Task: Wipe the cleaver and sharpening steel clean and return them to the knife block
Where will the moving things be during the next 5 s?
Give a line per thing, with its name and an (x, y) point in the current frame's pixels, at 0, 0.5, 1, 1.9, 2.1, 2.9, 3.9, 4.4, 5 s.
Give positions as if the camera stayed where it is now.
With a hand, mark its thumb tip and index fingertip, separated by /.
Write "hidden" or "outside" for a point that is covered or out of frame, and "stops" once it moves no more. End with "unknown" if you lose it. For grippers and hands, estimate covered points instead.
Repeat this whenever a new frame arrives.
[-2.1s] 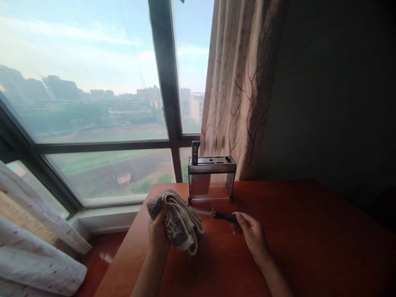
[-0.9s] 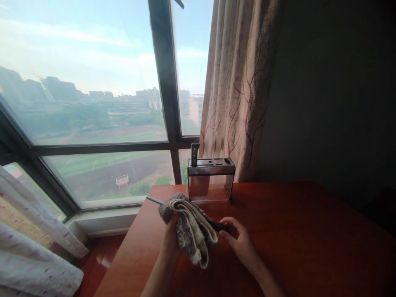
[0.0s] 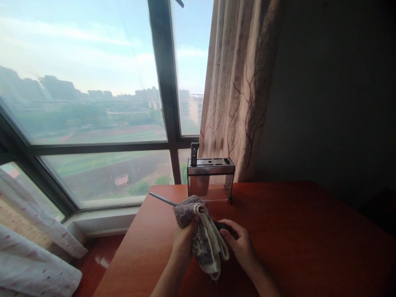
grey-brown folded towel: (202, 233) (201, 234) (199, 233) (201, 235) (199, 234) (202, 236) (177, 221) (168, 226) (167, 219)
black-handled sharpening steel: (193, 213) (194, 214) (193, 212) (194, 213) (195, 213) (193, 213) (185, 225) (178, 232) (193, 222)
left hand: (199, 216)/(197, 214) (197, 215)/(194, 211) (195, 215)/(192, 212) (198, 219)/(196, 214) (195, 214)/(194, 212) (195, 217)/(197, 213) (165, 208)/(171, 201) (148, 212)/(157, 205) (157, 205)/(157, 204)
right hand: (222, 229)/(219, 225) (220, 233)/(217, 224) (224, 225)/(216, 233) (228, 224)/(217, 231) (220, 233)/(216, 225) (227, 228)/(221, 239) (206, 252)/(204, 245) (209, 248)/(209, 267) (219, 236)/(216, 227)

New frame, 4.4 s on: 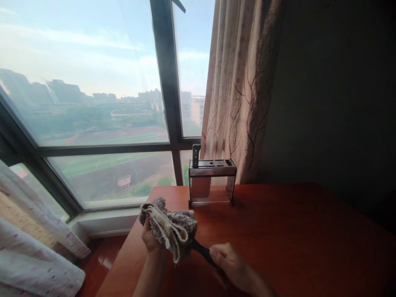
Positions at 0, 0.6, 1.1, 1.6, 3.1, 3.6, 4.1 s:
grey-brown folded towel: (170, 227) (168, 220) (175, 230) (178, 224) (197, 235) (201, 224) (204, 213)
black-handled sharpening steel: (179, 233) (195, 223) (211, 218) (194, 224) (191, 221) (186, 218) (181, 214)
left hand: (150, 213)/(159, 206) (159, 206)/(159, 205) (169, 211)/(171, 210) (166, 210)/(174, 205) (191, 216)/(195, 217) unknown
right hand: (211, 249)/(211, 269) (221, 238)/(217, 229) (247, 216)/(238, 220) (218, 236)/(213, 232) (211, 245)/(205, 231) (211, 242)/(204, 247) (211, 224)/(198, 217)

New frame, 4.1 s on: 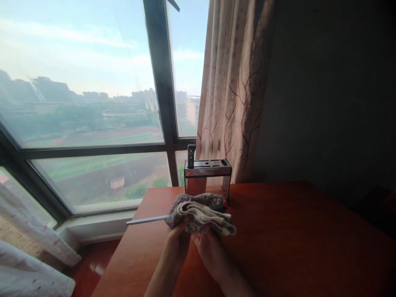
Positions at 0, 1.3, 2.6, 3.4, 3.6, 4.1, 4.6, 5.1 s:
grey-brown folded towel: (200, 214) hidden (242, 205) (232, 210) (236, 210) (236, 211) (235, 220) (236, 222)
black-handled sharpening steel: (176, 216) (226, 219) (223, 220) (219, 218) (220, 221) (217, 222) (222, 222) (226, 221)
left hand: (190, 217)/(189, 207) (204, 226)/(205, 225) (216, 231)/(215, 238) (214, 229)/(215, 233) (216, 230)/(219, 237) (214, 228)/(219, 235) (214, 232)/(213, 243) (214, 233)/(214, 242)

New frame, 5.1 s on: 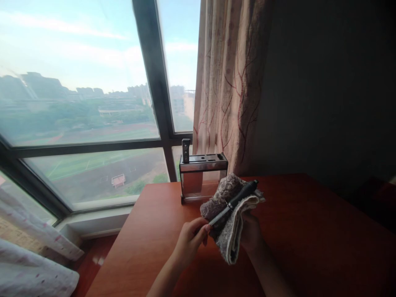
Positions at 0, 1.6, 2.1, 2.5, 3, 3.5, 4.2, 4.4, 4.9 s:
grey-brown folded towel: (231, 215) (230, 208) (232, 218) (243, 205) (234, 203) (239, 203) (239, 199) (240, 201) (245, 200)
black-handled sharpening steel: (222, 214) (212, 219) (219, 217) (219, 214) (215, 214) (218, 211) (217, 218) (221, 221) (224, 220)
left hand: (209, 226)/(210, 235) (208, 221)/(212, 235) (209, 224)/(211, 237) (208, 223)/(213, 235) (208, 222)/(207, 223) (207, 221)/(210, 231) (211, 226)/(212, 227) (215, 227)/(214, 242) (217, 230)/(217, 244)
right hand: (240, 211)/(233, 210) (228, 208)/(228, 203) (235, 211)/(231, 211) (256, 203)/(240, 203) (228, 206)/(234, 197) (237, 203)/(239, 194) (238, 198)/(242, 191) (241, 200)/(241, 193) (246, 197)/(248, 190)

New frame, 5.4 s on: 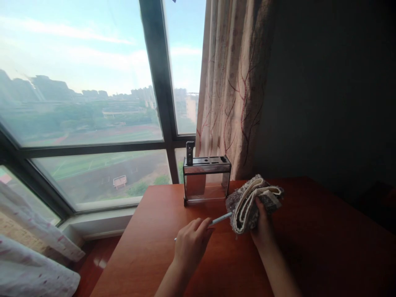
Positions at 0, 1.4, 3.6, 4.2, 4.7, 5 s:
grey-brown folded towel: (253, 203) (257, 202) (243, 211) (242, 209) (243, 209) (247, 208)
left hand: (210, 228)/(211, 221) (209, 227)/(206, 233) (217, 229)/(217, 241) (220, 232)/(218, 244) (219, 234)/(213, 234) (215, 231)/(213, 238)
right hand: (256, 198)/(256, 192) (257, 199)/(260, 193) (251, 214)/(243, 209) (242, 207)/(245, 197) (243, 208)/(243, 199) (248, 206)/(248, 200)

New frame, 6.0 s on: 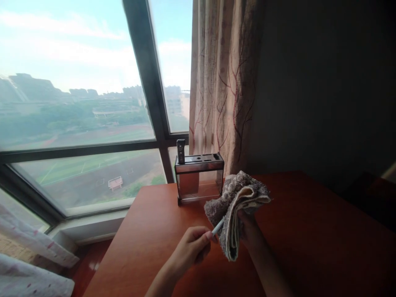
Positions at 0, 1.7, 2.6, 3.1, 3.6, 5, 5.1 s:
grey-brown folded towel: (237, 211) (251, 208) (255, 203) (254, 202) (252, 201) (212, 242) (210, 241)
black-handled sharpening steel: (220, 225) (222, 227) (224, 222) (229, 234) (215, 215) (213, 212) (209, 214)
left hand: (212, 230)/(214, 245) (211, 234)/(218, 247) (212, 231)/(215, 242) (219, 240)/(225, 256) (209, 224)/(214, 231) (197, 196)/(199, 184) (205, 192)/(207, 181)
right hand: (236, 209)/(234, 201) (254, 207)/(244, 203) (263, 197)/(253, 192) unknown

